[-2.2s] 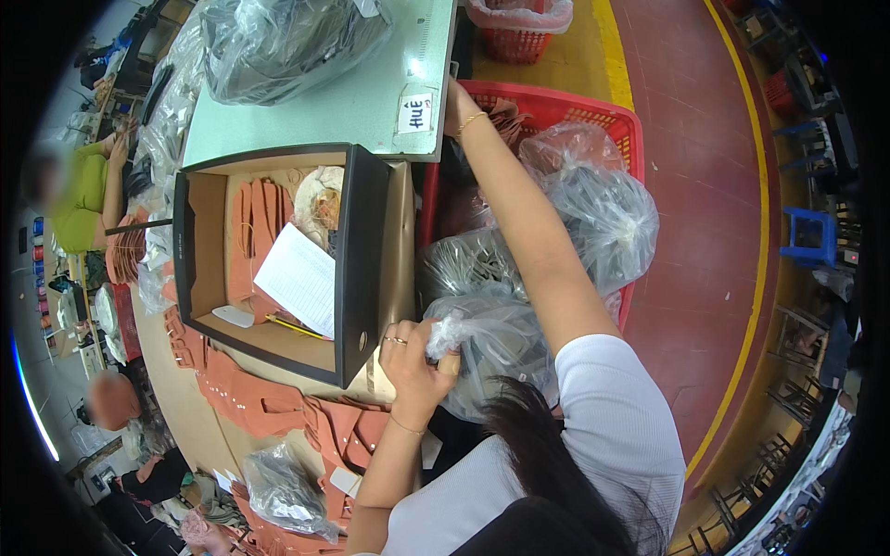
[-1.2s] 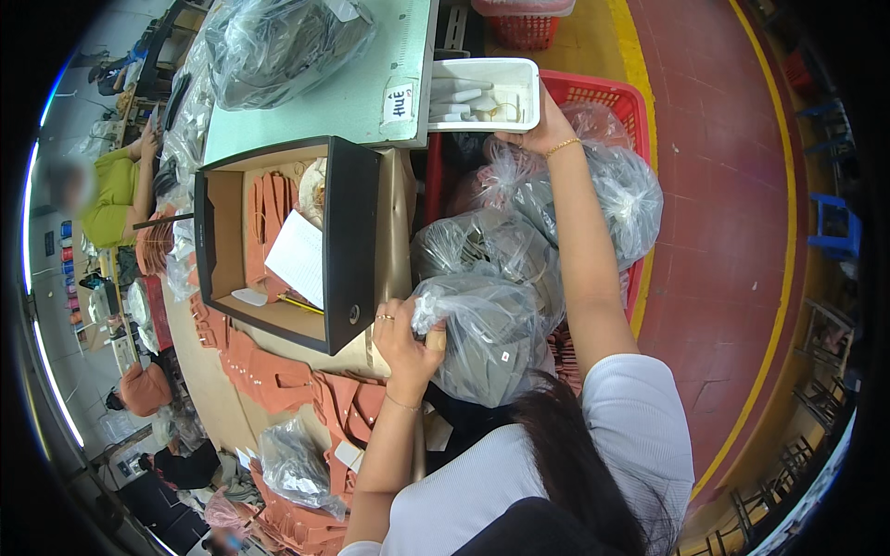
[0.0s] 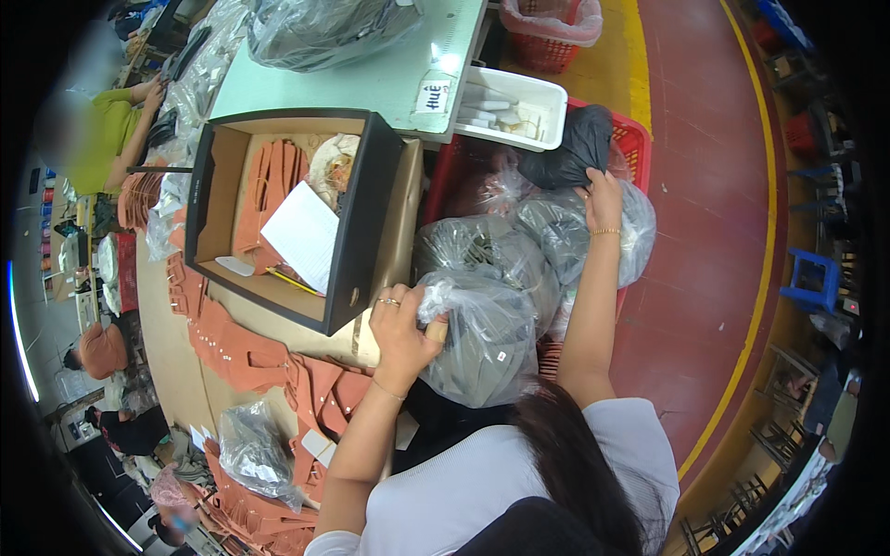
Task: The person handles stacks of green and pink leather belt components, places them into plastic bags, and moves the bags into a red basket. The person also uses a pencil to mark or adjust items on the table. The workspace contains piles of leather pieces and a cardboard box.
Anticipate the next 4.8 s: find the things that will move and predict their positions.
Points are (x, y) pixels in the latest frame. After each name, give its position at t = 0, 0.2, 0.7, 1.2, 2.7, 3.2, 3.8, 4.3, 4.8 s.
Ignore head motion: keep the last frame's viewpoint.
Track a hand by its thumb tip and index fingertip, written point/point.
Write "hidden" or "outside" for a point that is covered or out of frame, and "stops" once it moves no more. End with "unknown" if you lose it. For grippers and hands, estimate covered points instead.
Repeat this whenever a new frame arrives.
tied black plastic bag: (573, 150) (625, 145) (388, 64) (415, 83) stops
bundle of pink leather belts with buckles: hidden hidden hidden hidden (592, 131) (686, 129) (273, 478) (287, 475) (287, 475)
left hand: (446, 310)/(425, 289) (447, 307)/(427, 288) (448, 309)/(429, 284) (450, 310)/(429, 284) (450, 313)/(430, 290) (458, 301)/(435, 277) (462, 282)/(439, 266) (454, 309)/(433, 291) (444, 319)/(427, 300)
right hand: (587, 167)/(583, 163) (646, 177)/(642, 169) (447, 118)/(449, 108) (586, 130)/(584, 121) (560, 136)/(586, 130) (675, 154)/(705, 142) (249, 445)/(253, 398) (295, 457)/(290, 431) (509, 306)/(517, 255)

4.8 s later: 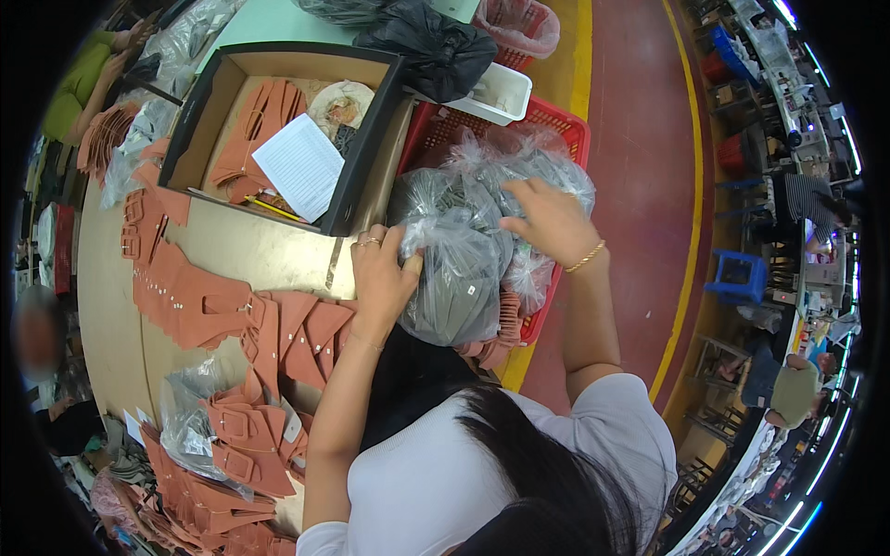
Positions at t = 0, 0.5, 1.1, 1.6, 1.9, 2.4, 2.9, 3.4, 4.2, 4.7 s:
white plastic drawer: (495, 92) (495, 92) (495, 92) (495, 92) (495, 92) (495, 92) (495, 92) (484, 87) (422, 100) (422, 100)
knotted clear bag of green leather pieces: (449, 282) (469, 293) (465, 289) (461, 286) (463, 286) (462, 286) (461, 283) (464, 281) (459, 279) (473, 298)
tied black plastic bag: (434, 50) (434, 50) (430, 51) (509, 46) (528, 80) (516, 71) (546, 115) (450, 125) stops
left hand: (419, 252)/(405, 233) (456, 274)/(451, 259) (448, 283)/(446, 263) (448, 276)/(444, 259) (452, 268)/(446, 252) (449, 270)/(445, 253) (449, 270)/(444, 251) (450, 269)/(444, 247) (447, 249)/(440, 227) (457, 298)/(454, 253)
right hand: (489, 227)/(495, 188) (525, 169)/(510, 157) (464, 49)/(479, 51) (523, 51)/(552, 45) (537, 71)/(572, 66) (530, 66)/(569, 65) (560, 107)/(585, 118) (547, 95)/(525, 102) (510, 272)/(481, 206) (484, 295)/(480, 271)

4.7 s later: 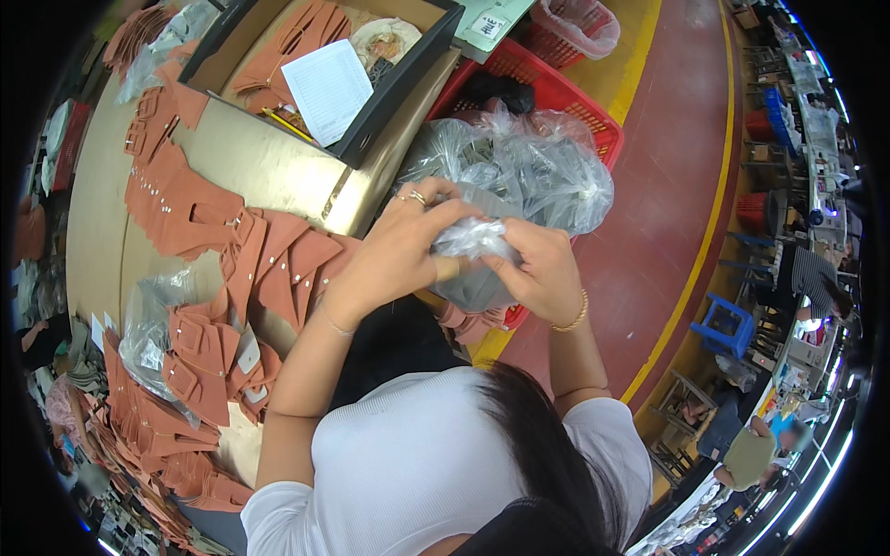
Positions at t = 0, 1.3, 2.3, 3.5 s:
knotted clear bag of green leather pieces: (473, 261) (490, 241) (118, 276) (91, 291)
tied black plastic bag: (496, 93) (523, 78) (471, 107) hidden
left hand: (456, 256)/(466, 208) (467, 271)/(462, 248) unknown
right hand: (485, 261)/(487, 236) (539, 56)/(540, 67) (549, 114)/(536, 91) (258, 257)/(249, 231)

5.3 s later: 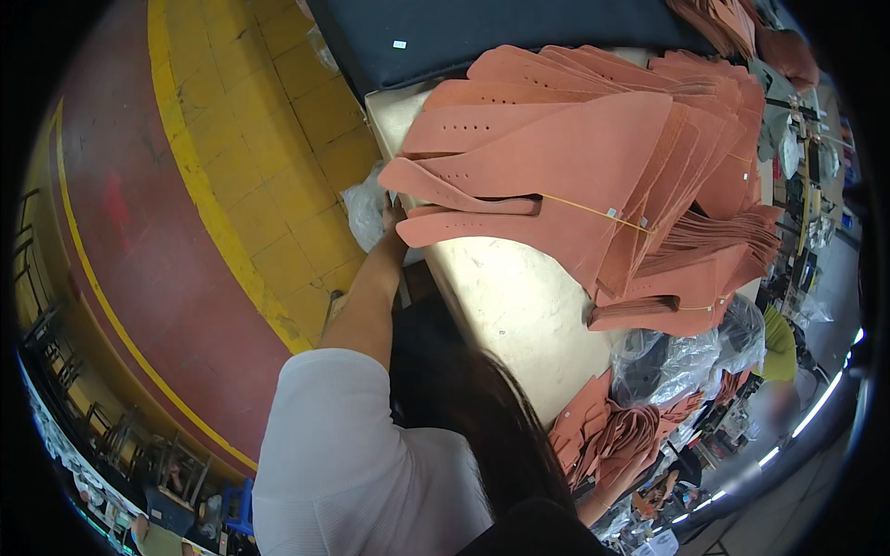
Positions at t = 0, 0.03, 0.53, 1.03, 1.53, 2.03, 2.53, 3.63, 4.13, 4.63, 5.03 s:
large clear plastic bag: (367, 208) (367, 208) (367, 208) (379, 233) (376, 229) (386, 233) (290, 274) (841, 292) (696, 526) (630, 546) (606, 514)
crumpled clear plastic bag: hidden hidden hidden hidden hidden hidden (305, 286) (371, 543) (414, 527) stops
left hand: (413, 214)/(417, 203) (413, 214)/(417, 203) (398, 213)/(403, 201) (413, 241)/(406, 224) (425, 214)/(425, 207) (365, 181)/(367, 177) (220, 217)/(247, 213) unknown
right hand: (650, 454)/(657, 437) (650, 454)/(657, 437) (655, 438)/(660, 421) (667, 413)/(673, 397) unknown

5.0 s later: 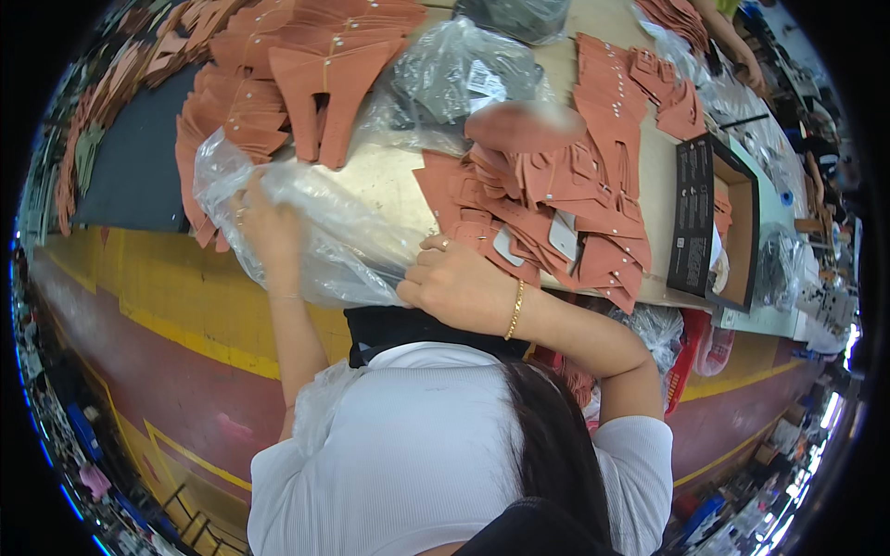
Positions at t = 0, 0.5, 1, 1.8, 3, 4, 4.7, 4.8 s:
bundle of pink leather belts with buckles: (535, 156) (523, 173) (634, 173) (413, 130) (348, 180) (351, 165) (343, 160) (352, 158)
large clear plastic bag: (306, 229) (374, 226) (376, 216) (307, 176) (342, 197) (332, 203) (342, 173) (353, 172)
left hand: (285, 203)/(259, 171) (364, 189)/(378, 159) (354, 192)/(387, 141) (307, 204)/(286, 100) (340, 198)/(304, 148) (336, 139)/(318, 121) (317, 179)/(288, 139) (307, 183)/(280, 139)
right hand: (419, 309)/(424, 296) (493, 161)/(481, 107) (676, 163)/(678, 114) (471, 129)/(502, 80) (447, 266)/(444, 265) (381, 274)/(381, 252) (375, 250)/(385, 239) (413, 237)/(424, 226)

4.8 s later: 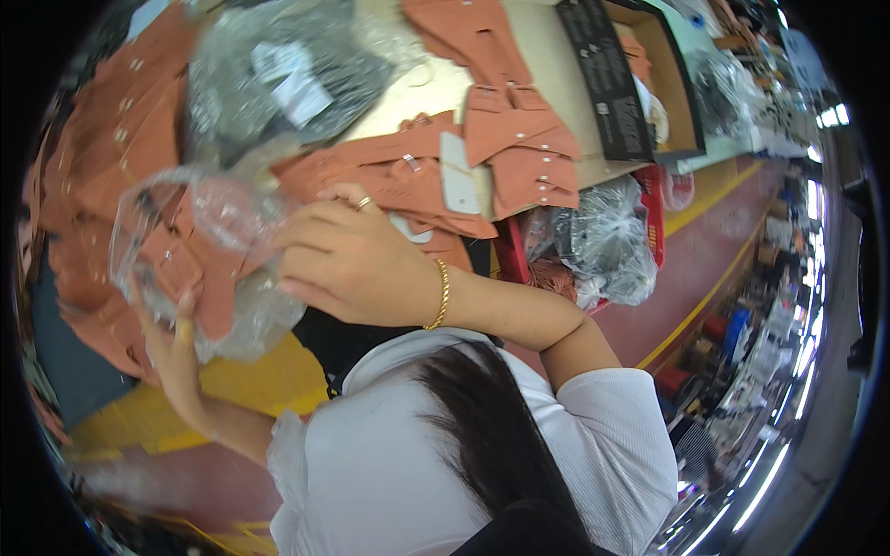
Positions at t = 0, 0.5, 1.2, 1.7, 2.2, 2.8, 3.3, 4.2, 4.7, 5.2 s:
large clear plastic bag: (206, 261) (206, 241) stops
grey cardboard tag: hidden hidden hidden hidden (571, 33) (571, 33) (597, 22) (570, 78) (546, 117) (511, 144)
white lined paper sheet: hidden (668, 105) (647, 110) stops
small stack of flat pink leather pieces: (636, 58) (636, 58) (626, 49) (622, 43) (623, 43) (621, 45) (633, 51) stops
left hand: (183, 291)/(138, 265) (305, 179)/(270, 92) (423, 131)/(413, 79) (431, 126)/(419, 76) (429, 126)/(420, 77) (424, 127)/(415, 79) (442, 114)/(426, 68) (555, 76)/(537, 63) (534, 119)/(524, 110) (496, 176)/(498, 153)
right hand: (296, 292)/(297, 275) (687, 106)/(686, 98) (597, 52)/(589, 24) (596, 65)/(591, 55) (589, 71)/(600, 64) (585, 58)/(589, 56) (612, 42)/(613, 37) (602, 108)/(597, 83) (546, 140)/(557, 117) (519, 160)/(509, 112)

